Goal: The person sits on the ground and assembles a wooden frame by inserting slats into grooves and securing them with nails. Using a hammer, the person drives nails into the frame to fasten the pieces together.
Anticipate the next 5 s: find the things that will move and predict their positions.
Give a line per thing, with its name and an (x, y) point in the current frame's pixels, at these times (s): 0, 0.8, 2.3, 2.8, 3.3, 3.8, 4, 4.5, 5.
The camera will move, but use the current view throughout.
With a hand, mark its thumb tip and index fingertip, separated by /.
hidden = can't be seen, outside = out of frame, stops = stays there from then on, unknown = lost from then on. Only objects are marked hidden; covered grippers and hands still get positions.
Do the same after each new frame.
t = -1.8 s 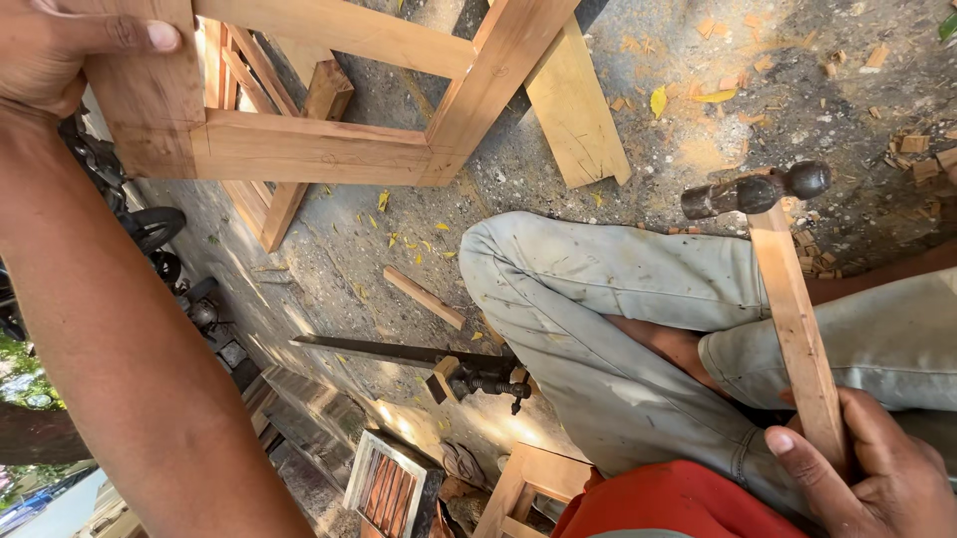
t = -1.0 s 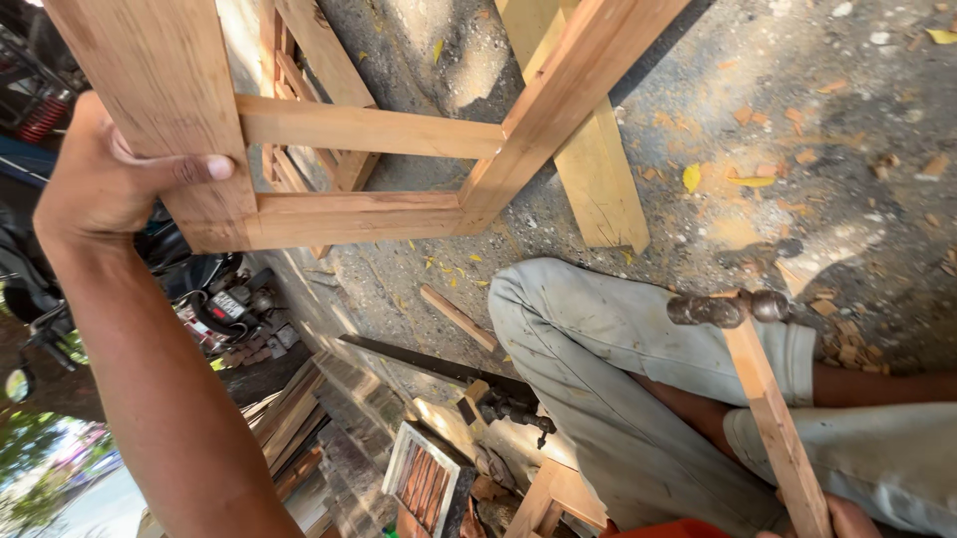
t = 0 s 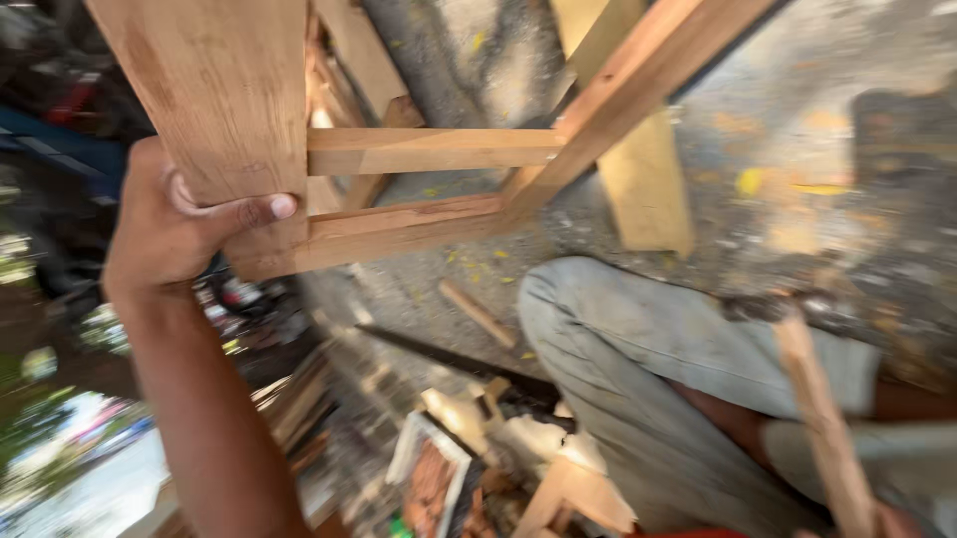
rectangular wooden frame: (389, 120) (681, 84) outside outside outside outside stops
ball-peen hammer with wooden handle: (810, 389) outside outside (768, 210) (745, 239) (665, 263) (648, 251) (770, 369) (705, 238)
left hand: (285, 212)/(262, 161) (491, 396)/(463, 367) (546, 197)/(559, 209) (542, 189)/(558, 215) (542, 193)/(556, 209) (556, 161)/(569, 166) (566, 122)/(587, 159) (574, 112)/(591, 159) (567, 116)/(589, 161)
right hand: (804, 502)/(848, 474) outside (865, 452)/(956, 458) (812, 342)/(910, 244) (794, 320)/(844, 266) (698, 338)/(724, 317) (683, 336)/(705, 321) (696, 367)/(718, 368) (722, 313)/(755, 326)

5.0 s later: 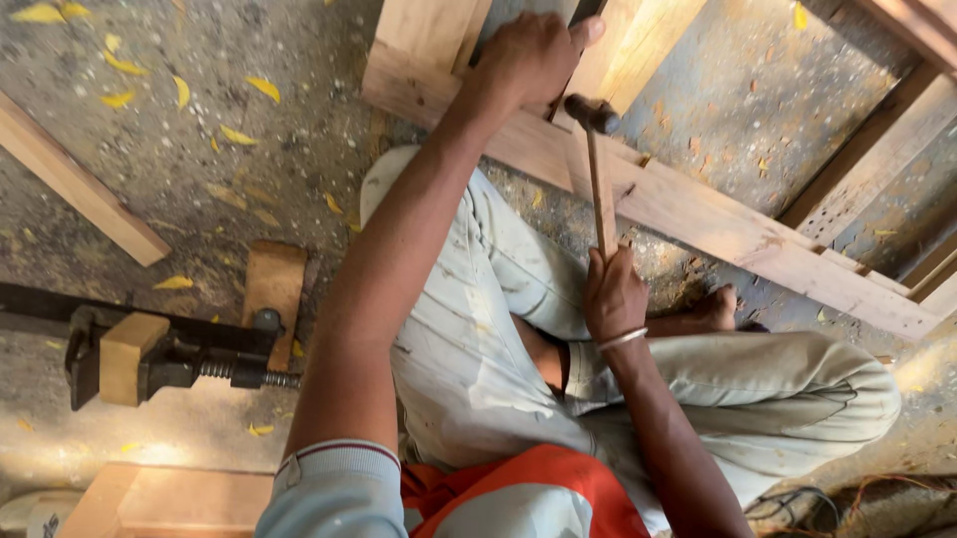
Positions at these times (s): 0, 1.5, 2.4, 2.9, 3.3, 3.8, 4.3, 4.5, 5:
ball-peen hammer with wooden handle: (601, 194) (662, 239) (612, 194) (663, 246) (758, 457) (763, 485) (747, 474) (738, 479) outside
left hand: (597, 18)/(547, 74) (598, 23)/(551, 73) (589, 26)/(549, 75) (578, 31)/(531, 84) (590, 88)/(523, 100) (617, 79)/(540, 69) (607, 73)/(527, 84) (609, 78)/(545, 67) (591, 83)/(564, 86)
right hand: (597, 254)/(606, 267) (623, 267)/(632, 278) (607, 252)/(627, 265) (631, 304)/(640, 320) (685, 467)/(671, 481) (690, 489)/(672, 501) (679, 482)/(664, 497) (675, 491)/(661, 503) outside

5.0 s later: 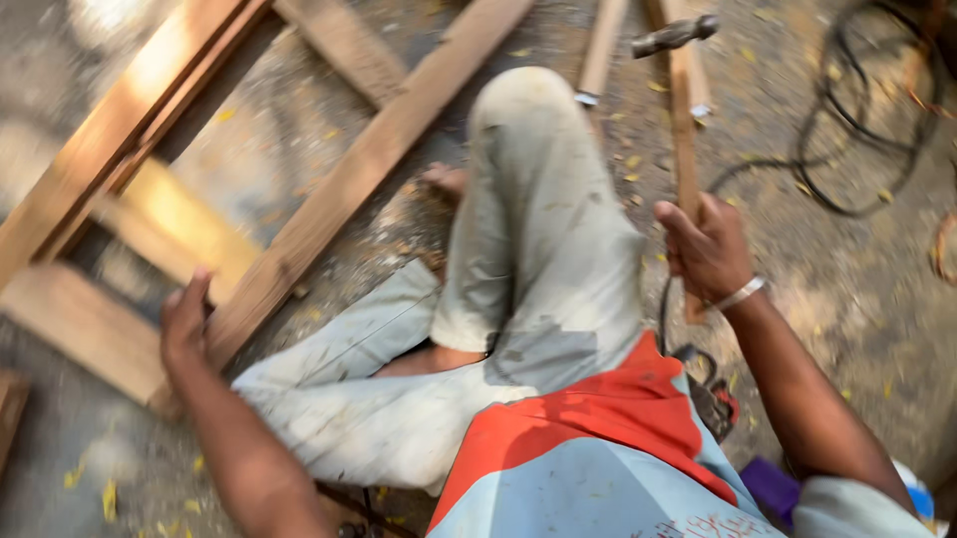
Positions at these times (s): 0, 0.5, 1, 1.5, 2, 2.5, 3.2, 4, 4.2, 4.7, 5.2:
ball-peen hammer with wooden handle: (683, 134) (660, 195) (664, 163) stops
short wooden slat with glued ends: (603, 45) (603, 45) (603, 45) (647, 65) (537, 125) (392, 94) outside outside outside outside outside
left hand: (204, 262)/(214, 274) (246, 232)/(241, 239) (362, 220)/(355, 207) (394, 199)/(382, 183) (526, 147)/(540, 122) (377, 73)/(395, 86) outside outside outside outside outside
right hand: (659, 211)/(670, 225) (638, 242)/(653, 245) (593, 76)/(625, 74) (677, 120)/(621, 116) (615, 183)/(548, 206) (546, 103)/(535, 95) (617, 113)/(617, 116) (582, 114)/(585, 109) (597, 114)/(601, 112) (475, 41)/outside (438, 56)/(430, 17)

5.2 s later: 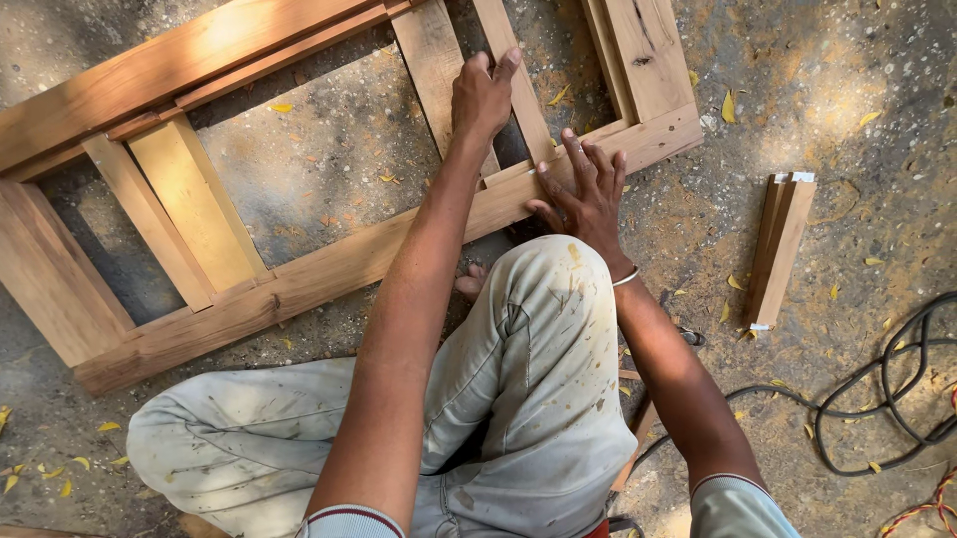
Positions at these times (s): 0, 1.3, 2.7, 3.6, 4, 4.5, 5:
ball-peen hammer with wooden handle: (646, 421) (646, 421) (668, 386) (632, 201) (590, 199) (598, 205) (584, 200)
left hand: (523, 32)/(495, 58) (506, 31)/(506, 79) (515, 33)/(505, 83) (545, 52)/(502, 90) (543, 50)/(505, 76) (541, 50)/(524, 79) (537, 53)/(517, 76)
right hand: (520, 202)/(531, 161) (559, 149)/(562, 146) (640, 388)/(667, 396) (630, 241)/(650, 207) (606, 246)/(625, 210) stops

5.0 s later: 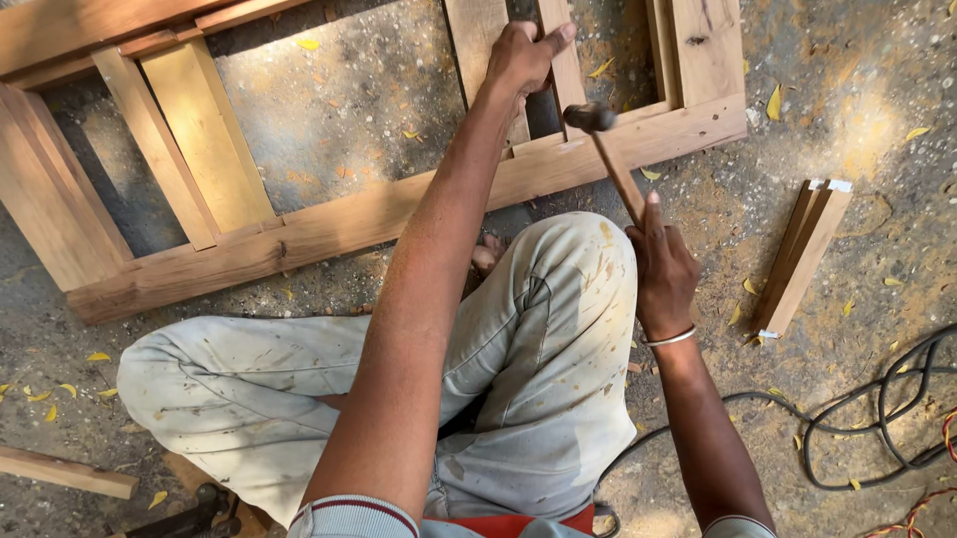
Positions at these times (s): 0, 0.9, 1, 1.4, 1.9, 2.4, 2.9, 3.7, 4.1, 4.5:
ball-peen hammer with wooden handle: (621, 176) (625, 183) (615, 176) (623, 179) (633, 2) outside (645, 14) (628, 185) (638, 184) (687, 330)
left hand: (585, 17)/(558, 40) (589, 14)/(553, 38) (585, 16)/(555, 43) (585, 17)/(549, 39) (584, 16)/(558, 45) (579, 18)/(554, 44) (583, 20)/(557, 49) (582, 20)/(534, 24) (578, 24)/(540, 33) (549, 52)/(531, 36)
right hand: (627, 230)/(653, 196) (623, 226)/(651, 191) (620, 230)/(647, 191) (622, 230)/(652, 192) (626, 27)/outside outside (637, 38)/outside (625, 222)/(657, 186) (641, 235)/(660, 220) (666, 350)/(663, 359)

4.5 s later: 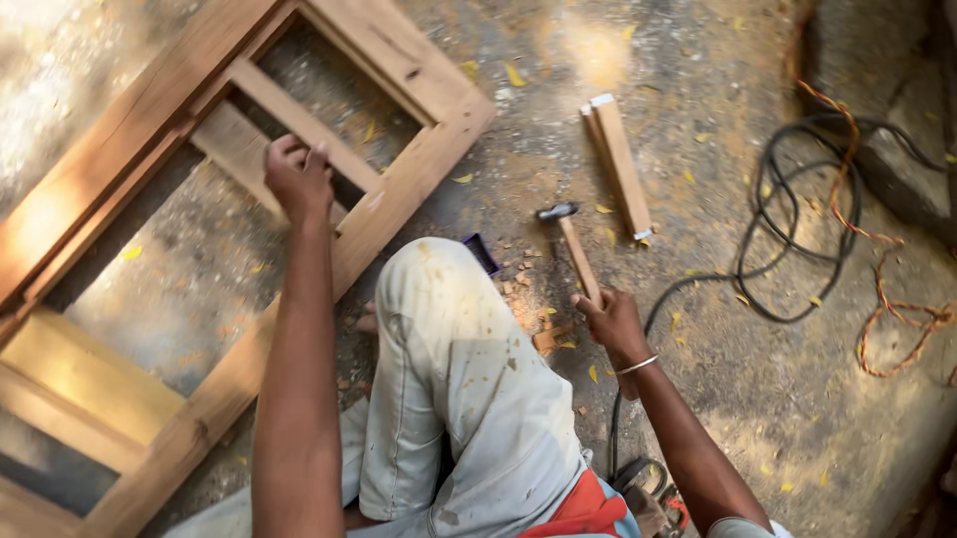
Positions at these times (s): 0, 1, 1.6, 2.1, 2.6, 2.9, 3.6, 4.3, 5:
ball-peen hammer with wooden handle: (580, 266) (566, 255) (566, 255) (566, 255) (566, 255) (567, 264) (577, 251) (446, 178) (358, 207)
short wooden slat with glued ends: (624, 167) (545, 262) (268, 194) (269, 176) (259, 170) (263, 170) (265, 168) (281, 176) (276, 173)
left hand: (321, 138)/(303, 135) (481, 238)/(481, 217) (241, 157)/(276, 195) (244, 144)/(274, 182) (233, 135)/(267, 181) (240, 135)/(267, 177) (267, 144)/(259, 181) (264, 142)/(257, 166) (261, 139)/(263, 167)
right hand: (576, 292)/(582, 300) (566, 309)/(530, 293) (541, 227)/(532, 231) (574, 270)/(573, 273) (555, 273)/(556, 279) (573, 263)/(585, 259) (582, 259)/(593, 268) (487, 211)/(474, 176) (416, 209)/(396, 178)

